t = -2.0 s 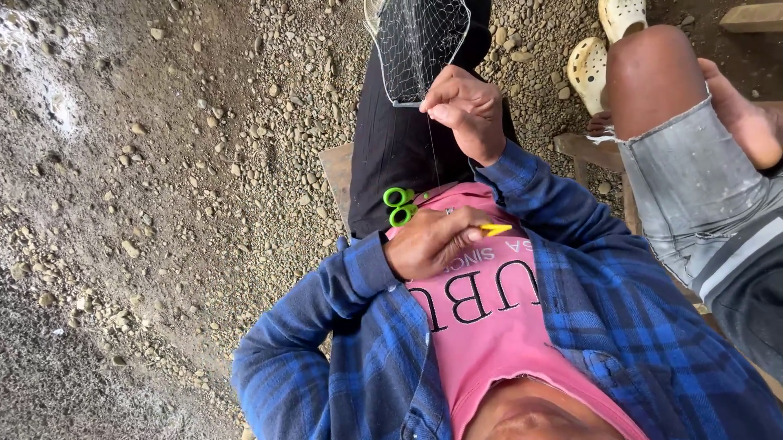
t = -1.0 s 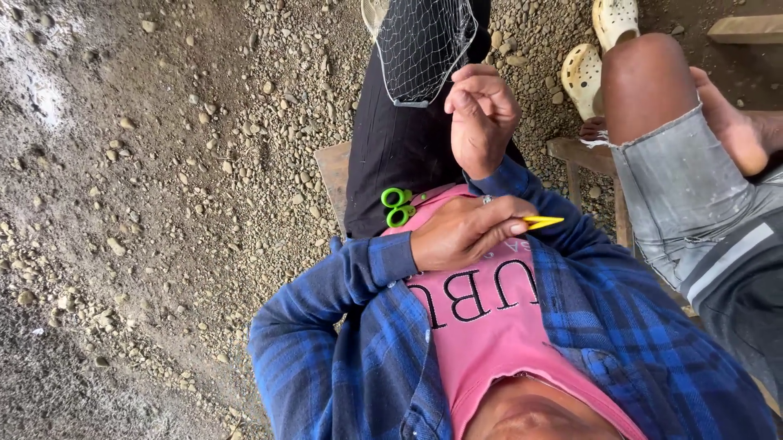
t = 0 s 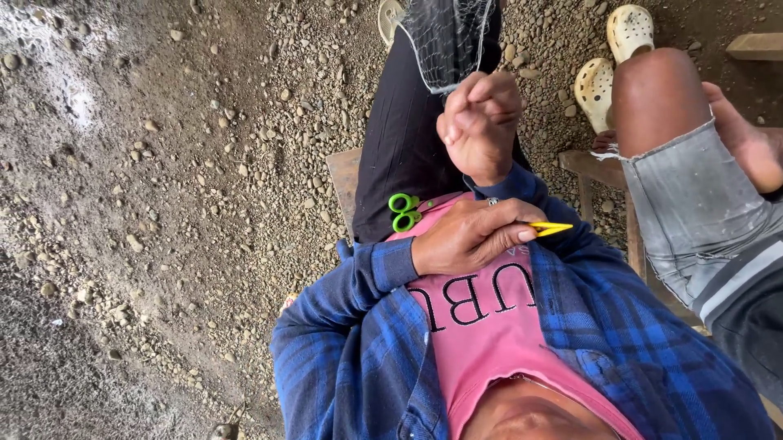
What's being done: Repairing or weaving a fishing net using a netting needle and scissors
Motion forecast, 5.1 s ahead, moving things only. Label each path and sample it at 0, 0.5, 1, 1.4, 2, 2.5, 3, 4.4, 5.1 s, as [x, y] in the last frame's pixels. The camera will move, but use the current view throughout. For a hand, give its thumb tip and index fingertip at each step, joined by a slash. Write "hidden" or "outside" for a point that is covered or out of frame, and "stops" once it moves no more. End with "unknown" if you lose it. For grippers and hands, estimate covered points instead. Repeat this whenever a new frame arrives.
yellow netting needle: [531, 229] [366, 123] [363, 63] [374, 64] [566, 200] [558, 176] [558, 193] [409, 135] [460, 78]
left hand: [527, 237]/[544, 222] [395, 128]/[427, 116] [400, 61]/[389, 96] [414, 71]/[422, 74] [599, 208]/[597, 211] [574, 180]/[596, 175] [580, 202]/[595, 196] [412, 132]/[435, 113] [459, 74]/[450, 75]
right hand: [458, 112]/[475, 100] [420, 108]/[423, 106] [414, 112]/[414, 114] [414, 116]/[416, 110] [450, 103]/[448, 98] [455, 86]/[458, 76] [456, 104]/[449, 102] [464, 109]/[466, 112] [442, 100]/[450, 110]

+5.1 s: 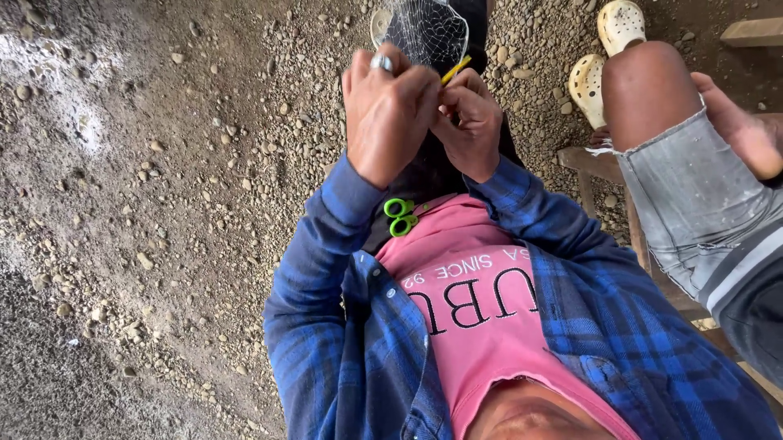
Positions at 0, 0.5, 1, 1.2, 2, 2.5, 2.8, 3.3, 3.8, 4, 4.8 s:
yellow netting needle: [440, 83] [448, 23] [390, 101] [365, 104] [448, 263] [463, 251] [486, 262] [369, 101] [379, 100] [409, 116] [489, 243]
white mesh fishing net: [425, 34] [451, 40] [424, 47] [425, 50] [427, 49] [424, 54] [427, 52] [430, 51] [426, 49] [425, 48] [428, 59]
left hand: [439, 79]/[431, 81] [434, 34]/[421, 54] [425, 93]/[440, 95] [396, 112]/[408, 107] [440, 264]/[460, 254] [463, 248]/[472, 252] [479, 263]/[498, 258] [404, 113]/[422, 100] [413, 113]/[433, 101] [443, 138]/[444, 138] [497, 248]/[501, 241]
right hand: [425, 106]/[434, 114] [423, 113]/[441, 127] [435, 105]/[434, 105] [430, 110]/[434, 112] [435, 116]/[436, 120] [430, 138]/[428, 134] [438, 131]/[437, 122] [448, 110]/[441, 126] [446, 113]/[439, 123] [441, 111]/[435, 127] [438, 128]/[436, 131]

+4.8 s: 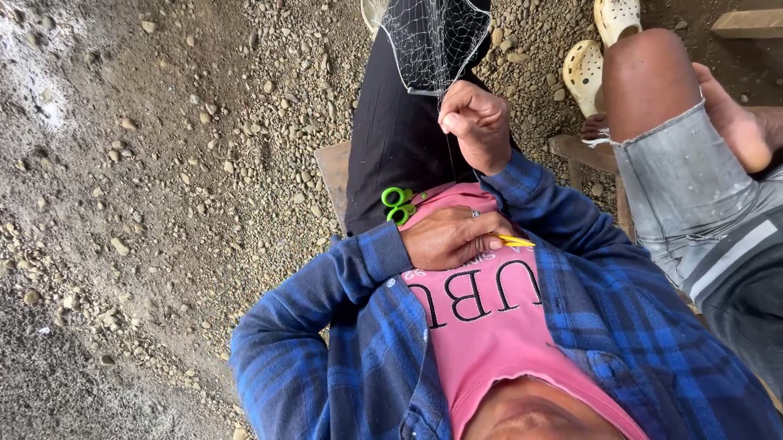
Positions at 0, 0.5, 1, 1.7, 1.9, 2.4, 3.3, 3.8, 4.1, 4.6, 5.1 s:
yellow netting needle: [497, 240] [546, 233] [544, 229] [438, 141] [348, 85] [353, 64] [537, 176] [516, 171] [524, 182] [515, 192] [413, 133]
white mesh fishing net: [434, 42] [428, 43] [423, 40] [431, 29] [426, 20] [429, 24] [434, 29] stops
left hand: [506, 245]/[509, 237] [542, 242]/[557, 227] [543, 240]/[559, 221] [434, 152]/[459, 135] [387, 69]/[390, 74] [369, 65]/[378, 94] [554, 175]/[570, 186] [565, 183]/[573, 180] [560, 198]/[564, 191] [545, 202]/[560, 190] [408, 136]/[433, 106]
right hand: [443, 117]/[440, 119] [477, 92]/[481, 91] [466, 90]/[482, 74] [421, 98]/[421, 94] [416, 97]/[413, 95] [407, 99]/[405, 103] [444, 93]/[442, 90] [466, 86]/[458, 82] [471, 77]/[460, 84] [470, 85]/[475, 82] [473, 97]/[477, 96]

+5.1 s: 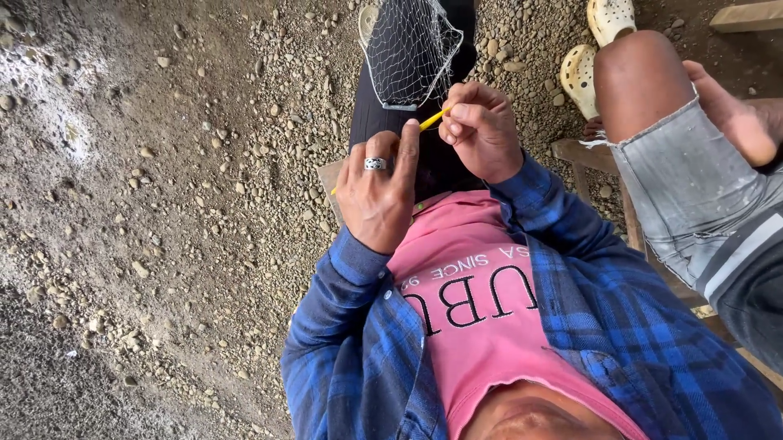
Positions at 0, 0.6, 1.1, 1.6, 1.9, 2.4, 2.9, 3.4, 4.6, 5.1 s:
yellow netting needle: [394, 148] [416, 112] [405, 110] [402, 37] [445, 22] [401, 142] [324, 84] [403, 111] [397, 108] [350, 114]
white mesh fishing net: [411, 54] [406, 45] [402, 22] [420, 30] [407, 48] [404, 39] [399, 43] [413, 43] [398, 36] [398, 36]
left hand: [390, 151]/[410, 122] [423, 119]/[436, 89] [430, 67]/[421, 79] outside/[361, 18] [432, 35]/[442, 15] [388, 136]/[415, 135] [297, 104]/[291, 86] [380, 113]/[397, 87] [391, 105]/[400, 92] [369, 101]/[385, 93]
right hand: [452, 110]/[455, 109] [433, 101]/[437, 107] [414, 99]/[420, 104] [412, 87]/[417, 96] [427, 92]/[428, 90] [427, 97]/[426, 103] [424, 97]/[424, 104] [446, 100]/[448, 102] [429, 93]/[426, 94] [427, 86]/[425, 88]

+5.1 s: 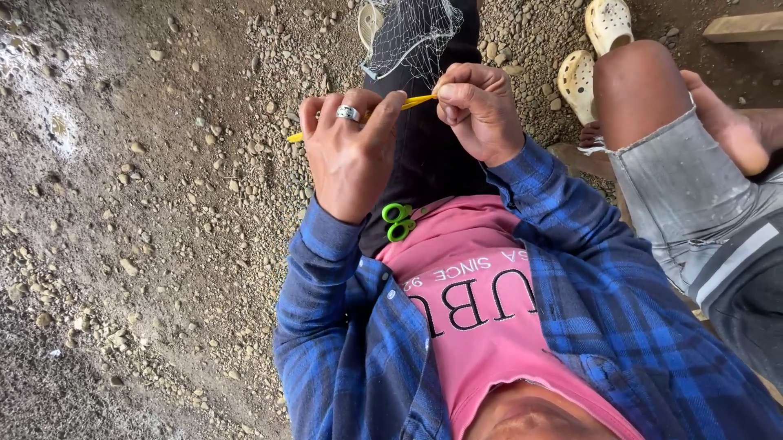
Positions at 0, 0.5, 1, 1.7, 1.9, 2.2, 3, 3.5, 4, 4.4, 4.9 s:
yellow netting needle: [363, 117] [412, 106] [462, 169] [474, 211] [484, 215] [488, 220] [374, 179] [403, 225] [378, 255] [405, 255] [490, 221]
white mesh fishing net: [412, 39] [412, 40] [408, 47] [411, 54] [414, 58] [418, 58] [411, 52] [405, 57] [413, 51] [415, 58] [418, 60]
left hand: [383, 104]/[400, 96] [407, 105]/[415, 93] [492, 209]/[491, 207] [502, 244]/[506, 242] [512, 246]/[513, 242] [513, 250]/[519, 249] [368, 193]/[367, 176] [400, 235]/[400, 216] [378, 246]/[380, 237] [400, 254]/[404, 226] [463, 209]/[487, 178]
right hand: [439, 90]/[437, 92] [442, 92]/[442, 92] [431, 114]/[430, 122] [429, 128]/[432, 135] [440, 116]/[441, 122] [446, 114]/[448, 122] [465, 83]/[464, 93] [456, 84]/[453, 93] [453, 83]/[451, 91] [437, 114]/[436, 122] [459, 111]/[447, 124]

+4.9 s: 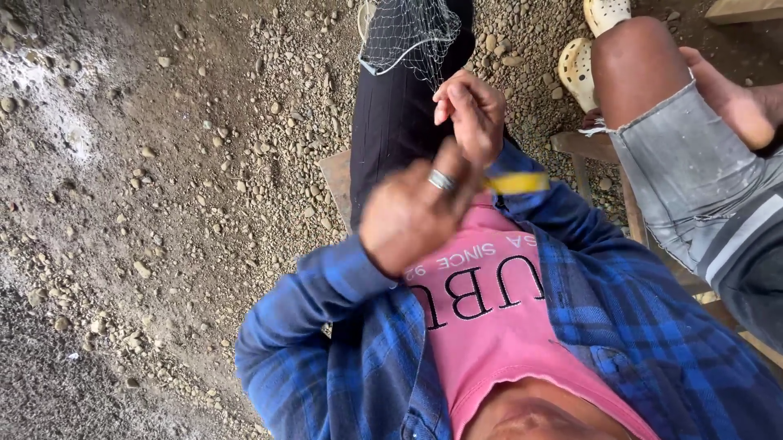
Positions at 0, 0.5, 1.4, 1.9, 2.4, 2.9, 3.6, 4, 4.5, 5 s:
yellow netting needle: [483, 186] [363, 52] [395, 83] [446, 253] [420, 222] [473, 211] [496, 231] [333, 126] [343, 72] [338, 54]
white mesh fishing net: [410, 37] [416, 28] [411, 28] [403, 36] [400, 45] [405, 37] [407, 27] [398, 28] [401, 16] [400, 18]
left hand: [458, 177]/[479, 143] [388, 48]/[406, 46] [412, 89]/[431, 79] [434, 249]/[455, 239] [418, 233]/[427, 204] [458, 225]/[487, 193] [489, 237]/[517, 209] [321, 130]/[343, 103] [358, 71]/[363, 100] [369, 59]/[379, 56]
right hand: [452, 85]/[441, 100] [455, 72]/[440, 96] [444, 88]/[426, 101] [436, 90]/[421, 106] [437, 102]/[424, 107] [451, 81]/[455, 78] [426, 109]/[430, 99] [392, 112]/[393, 109] [396, 106]/[394, 110] [390, 101]/[392, 95]

